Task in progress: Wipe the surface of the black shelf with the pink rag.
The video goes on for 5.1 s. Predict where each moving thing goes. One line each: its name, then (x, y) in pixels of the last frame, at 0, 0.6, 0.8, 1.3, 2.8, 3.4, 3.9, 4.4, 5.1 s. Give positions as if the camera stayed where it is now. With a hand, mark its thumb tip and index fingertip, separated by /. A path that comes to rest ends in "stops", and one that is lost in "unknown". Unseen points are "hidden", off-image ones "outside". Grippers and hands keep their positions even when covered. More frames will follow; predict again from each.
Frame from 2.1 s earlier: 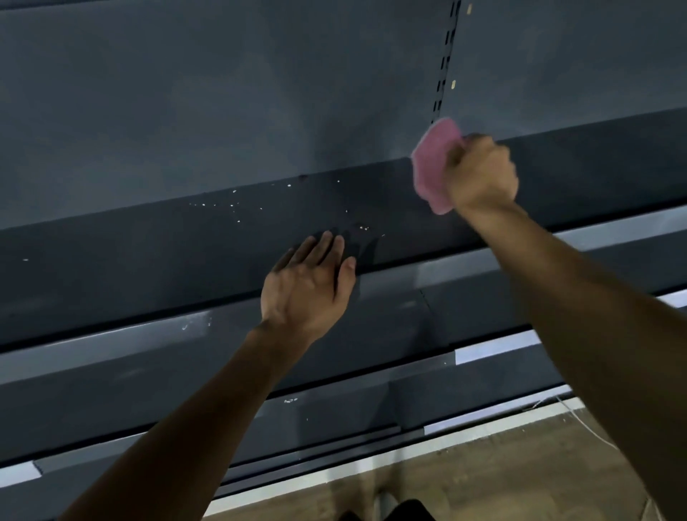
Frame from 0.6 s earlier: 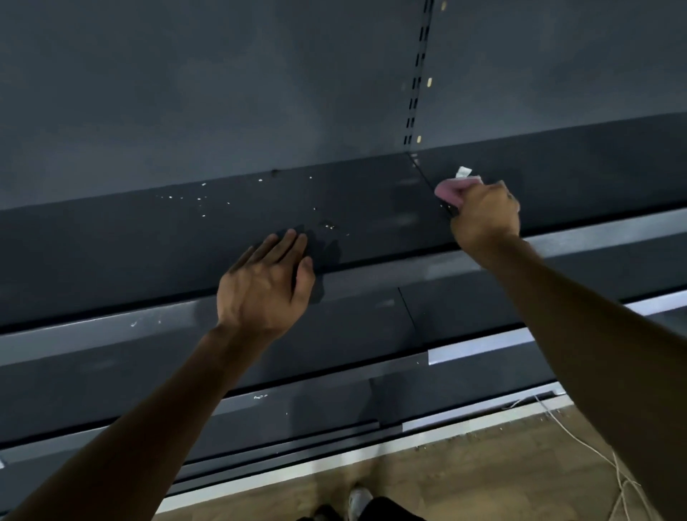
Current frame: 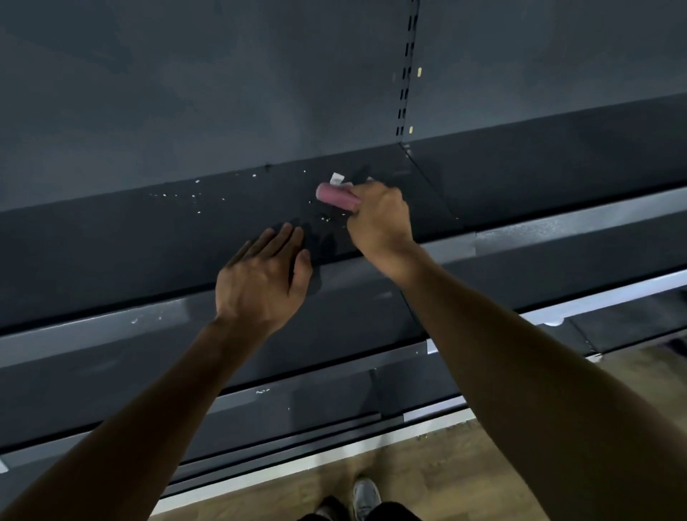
pink rag: (343, 196) (413, 195) (392, 194) (339, 193) (343, 152) (267, 187) (298, 188) (374, 195) (224, 229)
left hand: (297, 249)/(294, 233) (297, 250)/(293, 234) (297, 252)/(292, 234) (291, 250)/(285, 231) (252, 256)/(245, 240) (250, 254)/(246, 236) (256, 250)/(247, 238) (161, 276)/(156, 266) (146, 284)/(148, 272)
right hand: (364, 208)/(350, 188) (399, 210)/(408, 203) (378, 208)/(388, 202) (337, 182)/(341, 200) (356, 164)/(344, 151) (277, 186)/(264, 183) (310, 191)/(294, 185) (355, 220)/(363, 192) (239, 243)/(219, 222)

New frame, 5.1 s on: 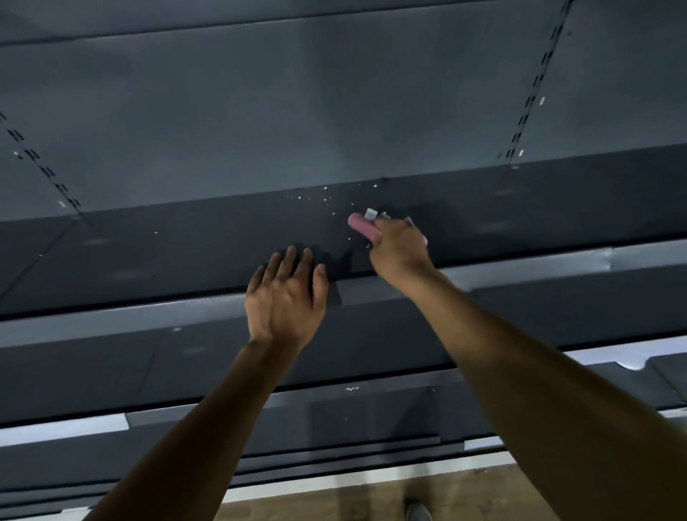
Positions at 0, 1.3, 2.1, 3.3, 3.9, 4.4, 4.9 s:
pink rag: (372, 227) (373, 224) (437, 165) (341, 206) (330, 182) (322, 211) (392, 163)
right hand: (386, 239)/(366, 221) (374, 244)/(367, 245) (447, 142)/(441, 158) (354, 202)/(356, 215) (342, 179)/(329, 177) (332, 207)/(332, 217) (412, 153)/(404, 156)

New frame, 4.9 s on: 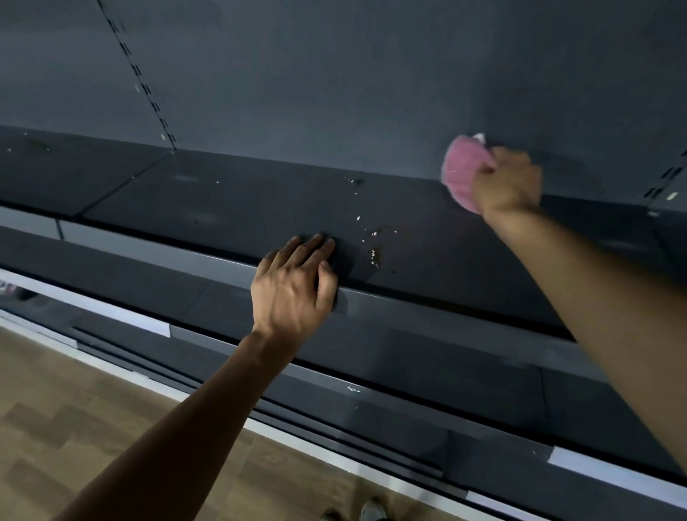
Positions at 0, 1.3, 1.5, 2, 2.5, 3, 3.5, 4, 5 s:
pink rag: (466, 170) (379, 216) (435, 190) (447, 218) (356, 223) (382, 212) (430, 253) (323, 223) (354, 229)
left hand: (320, 261)/(325, 245) (321, 260)/(327, 244) (320, 260)/(325, 244) (326, 262)/(326, 245) (267, 233)/(278, 223) (262, 238)/(275, 225) (260, 238)/(272, 230) stops
right hand: (494, 163)/(486, 164) (393, 230)/(372, 204) (447, 195)/(440, 174) (432, 243)/(446, 211) (352, 238)/(361, 226) (389, 220)/(395, 201) (402, 270)/(449, 253) (318, 240)/(319, 228) (360, 243)/(367, 235)

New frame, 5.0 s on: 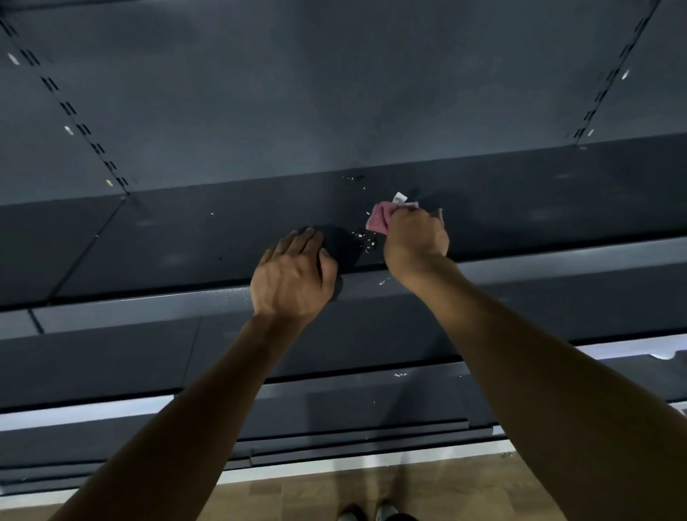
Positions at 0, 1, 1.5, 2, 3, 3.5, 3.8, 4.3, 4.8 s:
pink rag: (393, 216) (426, 184) (362, 167) (336, 193) (340, 172) (315, 206) (328, 161) (302, 188) (318, 212)
left hand: (319, 250)/(314, 241) (291, 249)/(290, 236) (290, 249)/(291, 234) (290, 250)/(294, 236) (288, 250)/(289, 235) stops
right hand: (406, 226)/(403, 219) (408, 199)/(421, 181) (367, 174)/(354, 171) (350, 190)/(336, 191) (352, 180)/(339, 178) (322, 199)/(335, 208) (346, 147)/(335, 154) (312, 185)/(298, 187) (324, 208)/(306, 203)

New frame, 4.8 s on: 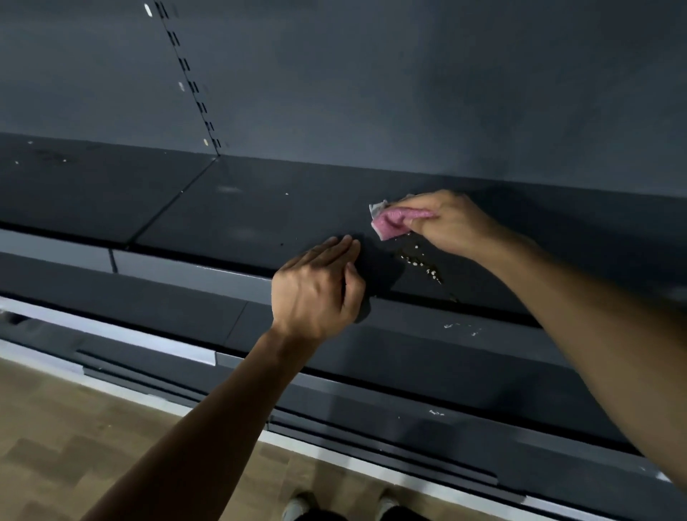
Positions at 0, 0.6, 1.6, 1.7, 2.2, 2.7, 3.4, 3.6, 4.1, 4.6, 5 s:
pink rag: (395, 220) (500, 211) (371, 241) (360, 229) (505, 269) (388, 245) (481, 247) (461, 239) (353, 223) (423, 174) (418, 183)
left hand: (348, 260)/(352, 243) (331, 252)/(329, 238) (272, 251)/(277, 238) (272, 251)/(278, 239) (273, 249)/(279, 236) (273, 248)/(281, 237) (272, 249)/(280, 239) (273, 249)/(281, 238) (272, 250)/(280, 240) (274, 248)/(283, 238) (274, 247)/(285, 231)
right hand: (403, 218)/(385, 208) (530, 220)/(517, 214) (359, 258)/(380, 241) (361, 235)/(380, 237) (473, 285)/(499, 267) (359, 261)/(393, 236) (443, 257)/(473, 233) (419, 245)/(457, 218) (347, 242)/(320, 225) (438, 144)/(426, 167) (396, 199)/(434, 178)

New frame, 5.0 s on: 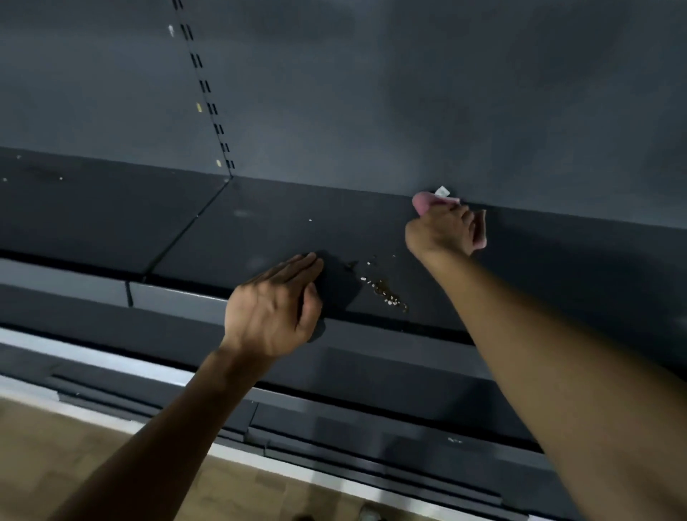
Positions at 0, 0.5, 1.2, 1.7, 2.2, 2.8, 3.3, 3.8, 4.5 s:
pink rag: (447, 212) (381, 210) (438, 206) (460, 250) (361, 254) (435, 279) (388, 273) (371, 233) (327, 263)
left hand: (310, 281)/(317, 262) (310, 280)/(320, 261) (310, 281)/(320, 263) (310, 284)/(314, 267) (291, 279)/(287, 260) (232, 274)/(239, 261) stops
right hand: (426, 228)/(461, 207) (385, 222)/(372, 205) (466, 212)/(448, 212) (429, 260)/(448, 240) (361, 267)/(364, 255) (423, 298)/(443, 283) (348, 286)/(402, 270) (375, 253)/(385, 249) (295, 279)/(334, 248)

